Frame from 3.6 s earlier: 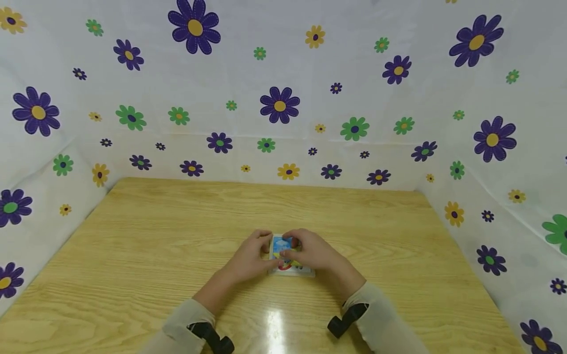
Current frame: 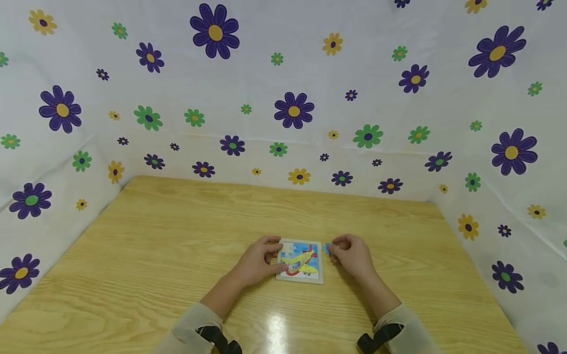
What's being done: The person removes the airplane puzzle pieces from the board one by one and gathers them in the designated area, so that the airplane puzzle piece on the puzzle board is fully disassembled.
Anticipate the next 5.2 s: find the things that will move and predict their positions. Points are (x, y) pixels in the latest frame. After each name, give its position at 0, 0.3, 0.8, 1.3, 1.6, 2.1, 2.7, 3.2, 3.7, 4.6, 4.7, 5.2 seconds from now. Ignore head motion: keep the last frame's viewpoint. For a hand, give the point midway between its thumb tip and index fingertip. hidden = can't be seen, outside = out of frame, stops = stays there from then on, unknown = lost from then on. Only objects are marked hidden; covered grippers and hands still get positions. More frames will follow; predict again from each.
blue sky edge puzzle piece: (300, 248) (300, 248) (300, 248) (300, 246) (301, 247) (304, 247) (301, 247) (311, 246) (333, 243) (349, 248) stops
right hand: (331, 241) (334, 236) (312, 236) (293, 245) (293, 247) (294, 246) (303, 242) (316, 242) (337, 240) (351, 248) (352, 247) (339, 240)

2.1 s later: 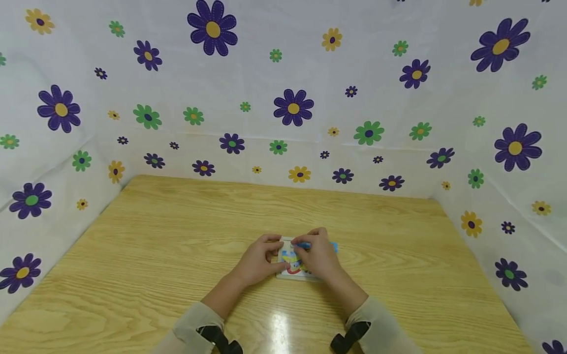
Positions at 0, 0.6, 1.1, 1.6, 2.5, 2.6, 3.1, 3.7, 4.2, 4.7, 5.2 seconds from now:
blue sky edge puzzle piece: (304, 246) (301, 246) (312, 245) (333, 242) (349, 247) stops
corner puzzle piece with red airplane tail: (313, 248) (313, 248) (313, 248) (313, 248) (313, 248) (313, 248) (313, 248) (312, 247) (317, 246) (320, 245) (324, 248)
right hand: (294, 244) (303, 241) (317, 240) (337, 238) (352, 246) (353, 245) (340, 239) (306, 247) (308, 249) (314, 241) (328, 243)

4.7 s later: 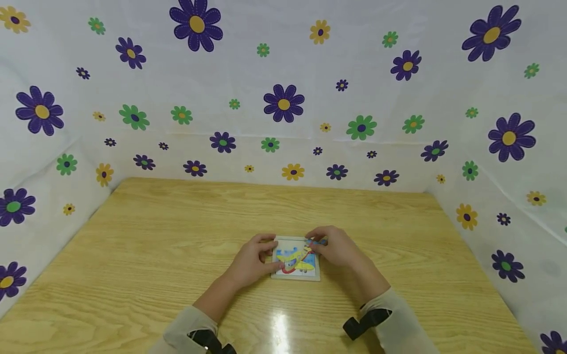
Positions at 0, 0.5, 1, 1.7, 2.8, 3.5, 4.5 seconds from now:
corner puzzle piece with red airplane tail: (315, 243) (318, 246) (331, 242) (360, 242) (365, 245) hidden hidden
right hand: (309, 239) (322, 241) (333, 239) (361, 239) (366, 245) (353, 237) (308, 243)

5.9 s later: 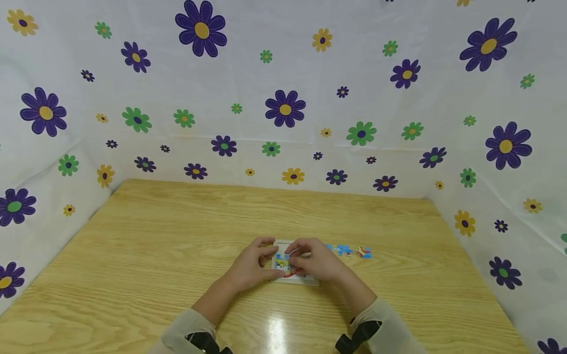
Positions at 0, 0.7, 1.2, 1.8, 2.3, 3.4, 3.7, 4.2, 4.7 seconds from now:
blue puzzle piece with yellow wingtip: (283, 261) (294, 261) (314, 261) (326, 261) (325, 263) hidden hidden hidden hidden
puzzle piece with yellow airplane fuselage: (295, 260) (295, 260) (295, 260) (295, 260) (295, 260) (296, 260) (296, 259) (303, 258) (307, 257)
right hand: (289, 255) (298, 257) (317, 255) (327, 257) (326, 256) (298, 254) (294, 256) (303, 251) (311, 251)

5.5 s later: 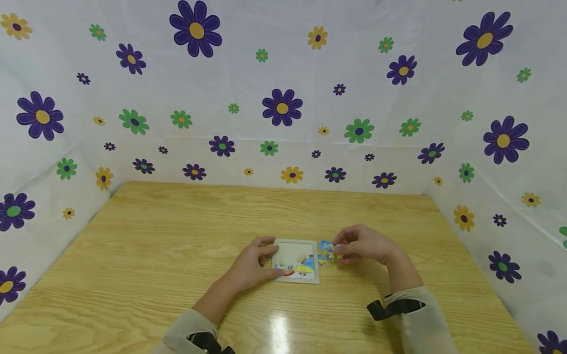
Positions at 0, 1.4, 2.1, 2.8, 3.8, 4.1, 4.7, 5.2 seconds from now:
puzzle piece with yellow airplane fuselage: (335, 252) (344, 257) stops
blue edge puzzle piece with red and yellow marks: (308, 261) (308, 261) (308, 261) (309, 260) (316, 259) (334, 255) (362, 258) (366, 259)
right hand: (334, 247) (348, 258) (327, 248) (311, 259) (320, 253) (334, 251) (360, 254) (365, 258)

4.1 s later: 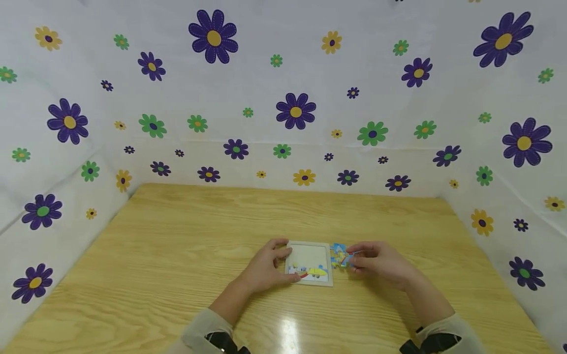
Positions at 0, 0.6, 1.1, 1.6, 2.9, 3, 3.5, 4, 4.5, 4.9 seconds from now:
blue edge puzzle piece with red and yellow marks: (347, 258) (376, 261) (380, 262) (379, 265) stops
right hand: (347, 253) (374, 257) (379, 261) (377, 261) (311, 260) (307, 261) (296, 265) (296, 267) (300, 264) (305, 259)

